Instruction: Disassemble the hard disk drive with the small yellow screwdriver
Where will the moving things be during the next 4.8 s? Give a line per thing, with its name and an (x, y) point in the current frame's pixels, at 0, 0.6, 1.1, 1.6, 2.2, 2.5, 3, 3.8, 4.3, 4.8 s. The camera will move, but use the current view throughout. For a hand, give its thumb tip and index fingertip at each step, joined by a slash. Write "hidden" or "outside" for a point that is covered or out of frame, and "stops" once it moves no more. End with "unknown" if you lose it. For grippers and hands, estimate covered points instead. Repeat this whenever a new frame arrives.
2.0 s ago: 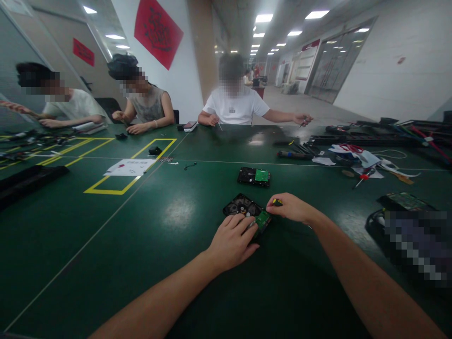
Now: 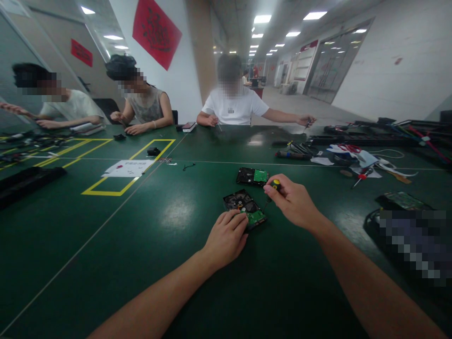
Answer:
right hand: (265, 187)/(267, 187) (265, 187)/(267, 188) (265, 187)/(266, 188) (267, 193)/(262, 187) (270, 197)/(259, 187) (264, 193)/(256, 185) (262, 193)/(264, 188) (272, 179)/(267, 184) (269, 186)/(267, 191) (272, 184)/(267, 189)

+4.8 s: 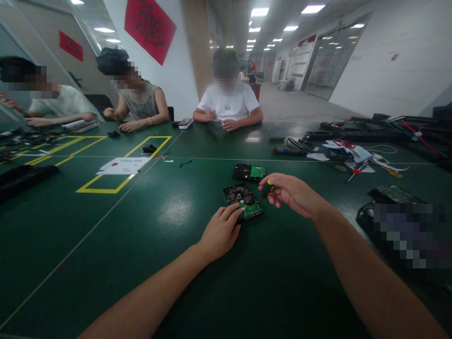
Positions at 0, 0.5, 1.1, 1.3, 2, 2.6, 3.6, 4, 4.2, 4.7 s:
left hand: (237, 225)/(245, 209) (237, 225)/(245, 209) (237, 225)/(245, 209) (238, 225)/(245, 209) (237, 225)/(245, 209) (237, 223)/(245, 209) (237, 218)/(244, 204) (236, 219)/(241, 204) (236, 218)/(232, 200) (237, 219)/(235, 202)
right hand: (266, 178)/(262, 184) (268, 178)/(263, 184) (267, 177)/(258, 178) (267, 176)/(261, 181) (267, 176)/(261, 178) (266, 176)/(260, 182) (267, 175)/(265, 180) (266, 175)/(260, 178) (266, 174)/(261, 180) (267, 173)/(263, 172)

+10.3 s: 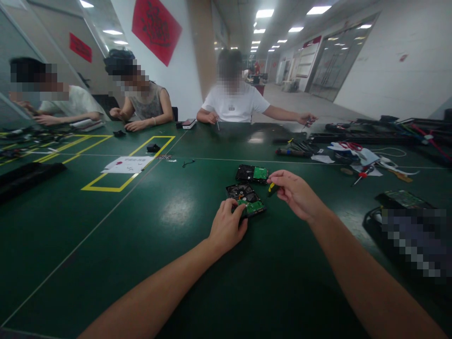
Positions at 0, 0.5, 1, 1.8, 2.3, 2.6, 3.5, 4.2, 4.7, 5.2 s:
small yellow and black screwdriver: (271, 188) (272, 191) (271, 186) (270, 188) (274, 181) stops
right hand: (270, 179)/(270, 179) (272, 177)/(266, 182) (273, 175)/(263, 180) (269, 179)/(271, 177) (269, 181)/(266, 174) (274, 178)/(273, 168) (268, 183)/(270, 172) (271, 181)/(271, 169) (268, 183)/(268, 174) (270, 182)/(273, 172)

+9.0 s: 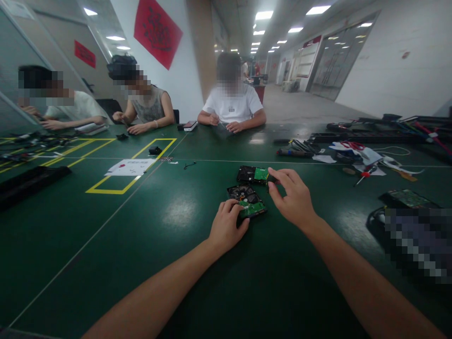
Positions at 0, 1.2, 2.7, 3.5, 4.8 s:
small yellow and black screwdriver: (272, 180) (270, 186) (270, 192) (274, 185) (273, 187)
right hand: (272, 184)/(267, 170) (274, 179)/(270, 176) (270, 181)/(266, 179) (277, 172)/(269, 176) (274, 175)/(269, 179)

